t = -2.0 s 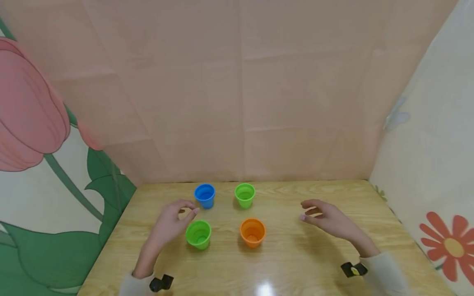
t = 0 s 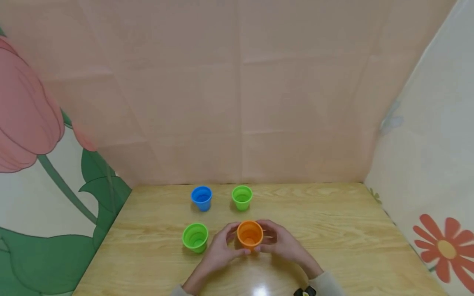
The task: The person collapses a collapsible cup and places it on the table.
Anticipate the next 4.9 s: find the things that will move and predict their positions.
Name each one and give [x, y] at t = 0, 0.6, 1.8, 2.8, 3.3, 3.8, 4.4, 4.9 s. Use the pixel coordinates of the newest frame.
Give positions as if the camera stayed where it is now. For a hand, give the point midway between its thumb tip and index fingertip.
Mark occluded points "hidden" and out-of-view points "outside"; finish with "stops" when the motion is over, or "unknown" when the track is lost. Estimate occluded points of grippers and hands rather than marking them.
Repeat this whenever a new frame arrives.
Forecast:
orange collapsible cup: [250, 235] [251, 236] [251, 236] [258, 223] [263, 216] [265, 219] [265, 220] [265, 223]
left hand: [256, 237] [257, 236] [258, 236] [264, 223] [269, 214] [271, 217] [266, 211] [267, 217]
right hand: [263, 236] [262, 238] [263, 238] [272, 225] [277, 216] stops

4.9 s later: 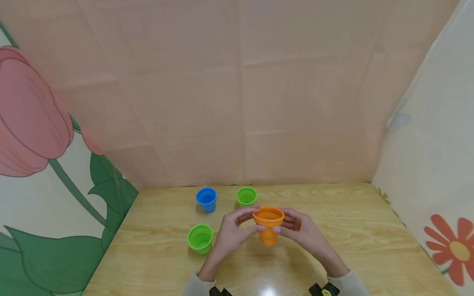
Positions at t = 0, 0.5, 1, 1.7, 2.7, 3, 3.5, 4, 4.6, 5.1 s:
orange collapsible cup: [268, 224] [270, 228] [269, 229] [268, 230] [266, 230] [266, 230] [265, 234] stops
left hand: [271, 218] [271, 219] [269, 221] [266, 221] [265, 223] [267, 223] [266, 227] stops
right hand: [283, 219] [287, 216] [286, 221] [284, 223] [282, 223] [281, 224] [280, 227] stops

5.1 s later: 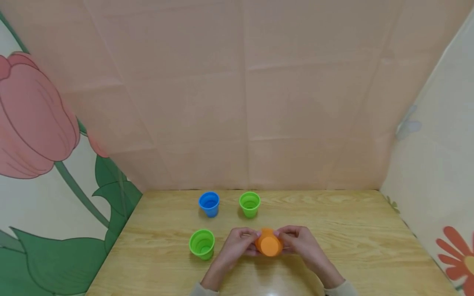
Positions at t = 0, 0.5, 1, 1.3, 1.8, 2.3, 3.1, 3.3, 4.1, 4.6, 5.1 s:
right hand: [283, 235] [283, 240] [282, 237] [283, 237] [289, 232] [287, 233] [282, 245] [282, 247] [280, 237] stops

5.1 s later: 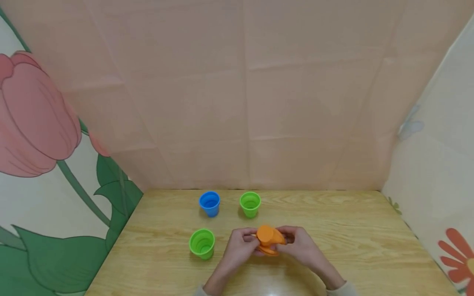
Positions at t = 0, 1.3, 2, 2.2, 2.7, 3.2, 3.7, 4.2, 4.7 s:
orange collapsible cup: [269, 240] [266, 243] [271, 245] [272, 244] [270, 241] [269, 240] [266, 245] [268, 249] [269, 252]
left hand: [270, 237] [267, 237] [272, 240] [272, 239] [270, 236] [270, 236] [270, 236] [276, 242] [274, 248]
right hand: [280, 240] [280, 243] [285, 245] [288, 244] [288, 238] [288, 239] [285, 242] [284, 242] [470, 236]

